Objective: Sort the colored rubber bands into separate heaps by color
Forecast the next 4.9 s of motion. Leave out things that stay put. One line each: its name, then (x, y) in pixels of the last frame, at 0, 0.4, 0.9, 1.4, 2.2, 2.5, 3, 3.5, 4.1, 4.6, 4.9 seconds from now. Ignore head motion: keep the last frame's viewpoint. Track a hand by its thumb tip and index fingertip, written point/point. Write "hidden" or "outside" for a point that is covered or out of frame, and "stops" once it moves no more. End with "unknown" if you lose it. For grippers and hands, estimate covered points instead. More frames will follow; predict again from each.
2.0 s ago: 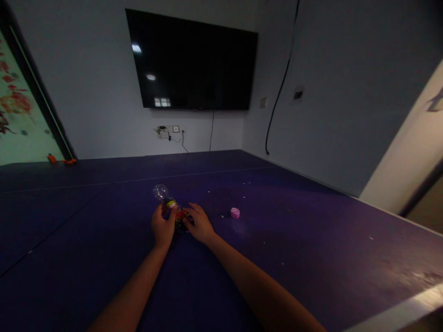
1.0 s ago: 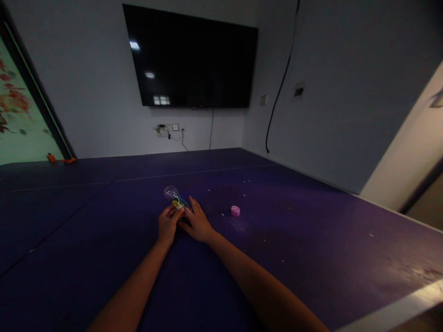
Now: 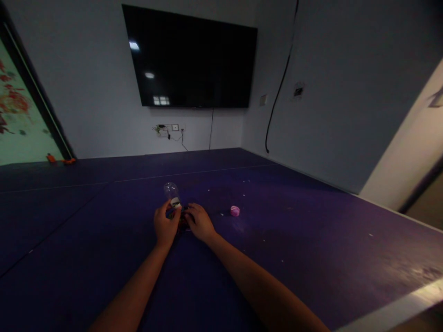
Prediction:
clear plastic bottle: (172, 196) (166, 196) (162, 196) (141, 204) (182, 199) (198, 193) (204, 192) (204, 194) (208, 188) (213, 197) (212, 197)
left hand: (178, 207)/(170, 200) (176, 206)/(167, 200) (175, 206)/(166, 200) (154, 207)/(148, 208) (188, 210)/(185, 203) (175, 205)/(179, 197) (173, 203)/(179, 202) (170, 206)/(179, 203) (167, 220)/(171, 216) stops
right hand: (187, 216)/(182, 213) (187, 216)/(182, 212) (186, 218)/(180, 211) (192, 225)/(190, 233) (191, 217)/(194, 198) (200, 209)/(204, 193) (203, 208)/(208, 194) (203, 207)/(208, 195) (209, 189)/(211, 186) stops

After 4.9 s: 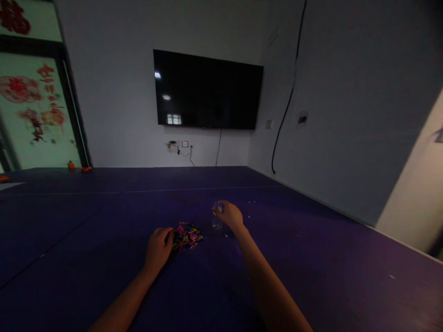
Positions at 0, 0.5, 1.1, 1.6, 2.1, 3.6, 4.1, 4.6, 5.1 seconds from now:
pink bottle cap: (239, 233) (239, 233) (237, 232) (229, 225) stops
left hand: (172, 233)/(176, 230) (171, 232)/(176, 231) (167, 230)/(171, 229) (166, 229)/(170, 227) (165, 242)/(171, 236) (177, 256)/(182, 254) (179, 256)/(185, 255) (184, 264)/(190, 252) (182, 260)/(189, 252)
right hand: (214, 209)/(219, 204) (216, 206)/(223, 199) (240, 237)/(236, 234) (232, 222)/(231, 215) (219, 247)/(217, 245) (186, 261)/(183, 259) (196, 250)/(196, 255) (194, 254)/(191, 250) (197, 251)/(194, 251)

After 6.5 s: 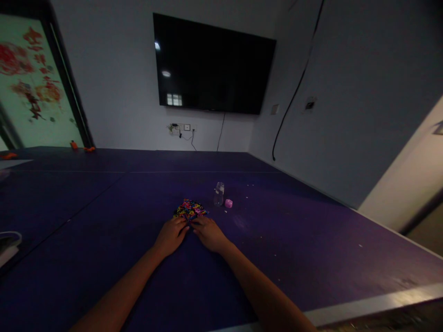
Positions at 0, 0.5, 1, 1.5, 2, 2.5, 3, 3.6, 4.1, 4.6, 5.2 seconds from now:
small bunch of red rubber bands: hidden hidden hidden (195, 240) (195, 249) stops
left hand: (188, 227)/(190, 227) (186, 225)/(190, 226) (190, 233)/(196, 232) (189, 237)/(194, 244) (186, 226)/(189, 226) (184, 225)/(185, 218) (183, 223)/(186, 215) (196, 234)/(195, 239) (195, 230)/(194, 241) (189, 230)/(193, 224) (186, 227)/(186, 219)
right hand: (195, 232)/(189, 227) (194, 232)/(189, 229) (195, 231)/(192, 231) (202, 235)/(198, 244) (195, 228)/(190, 238) (200, 226)/(195, 226) (199, 228)/(194, 229) (199, 227)/(194, 230) (199, 227)/(194, 231) (203, 222)/(198, 216) (203, 223)/(198, 215)

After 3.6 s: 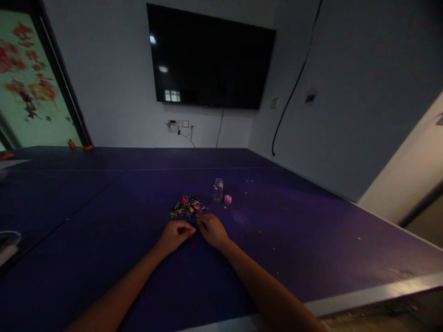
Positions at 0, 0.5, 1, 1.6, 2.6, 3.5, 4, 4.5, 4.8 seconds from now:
left hand: (195, 230)/(194, 235) (194, 226)/(193, 237) (188, 226)/(192, 220) (185, 224)/(185, 215) (184, 223)/(186, 216) (184, 222)/(187, 214) (181, 215)/(186, 209) (194, 234)/(196, 241) (195, 237)/(195, 244)
right hand: (198, 223)/(194, 226) (198, 223)/(194, 227) (203, 218)/(197, 213) stops

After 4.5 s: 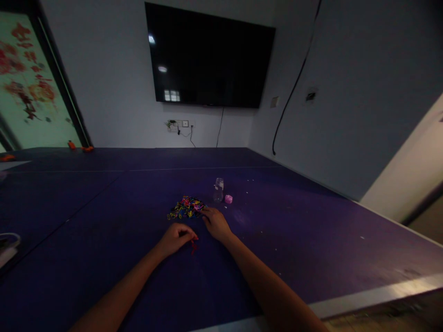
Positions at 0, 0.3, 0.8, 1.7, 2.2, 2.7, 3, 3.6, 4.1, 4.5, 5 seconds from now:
left hand: (195, 235)/(197, 242) (196, 237)/(196, 245) (195, 230)/(189, 243) (190, 226)/(193, 218) (186, 223)/(188, 213) (185, 223)/(186, 210) (185, 223)/(186, 211) (184, 222)/(187, 217) (183, 218)/(187, 213) (185, 225)/(189, 232) (191, 232)/(190, 242)
right hand: (204, 218)/(198, 212) (203, 219)/(197, 212) (211, 218)/(203, 213) (207, 220)/(200, 212) (208, 219)/(201, 213) (208, 218)/(203, 213) (208, 218)/(203, 214) (209, 216)/(205, 216) (209, 216)/(200, 216) (197, 235)/(190, 237) (198, 240)/(193, 242)

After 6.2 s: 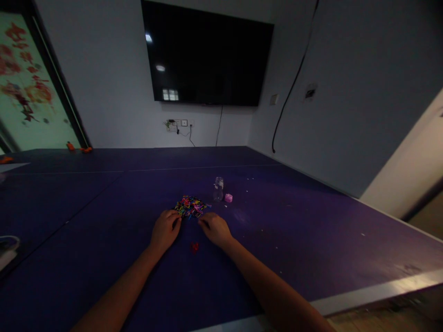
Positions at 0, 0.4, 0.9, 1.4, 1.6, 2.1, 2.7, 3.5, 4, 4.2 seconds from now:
left hand: (181, 218)/(183, 220) (179, 220)/(181, 216) (174, 214)/(175, 210) (182, 212)/(183, 205) (181, 210)/(180, 203) (186, 213)/(187, 206) (187, 212)/(189, 205) (179, 210)/(181, 204) (184, 214)/(188, 210) (183, 212)/(184, 208)
right hand: (201, 222)/(198, 224) (197, 225)/(192, 222) (194, 220)/(190, 213) (190, 213)/(189, 207) (195, 209)/(194, 205) (193, 211)/(191, 209) (194, 210)/(192, 205) (208, 210)/(200, 205) (201, 214)/(192, 205) (201, 213)/(195, 208)

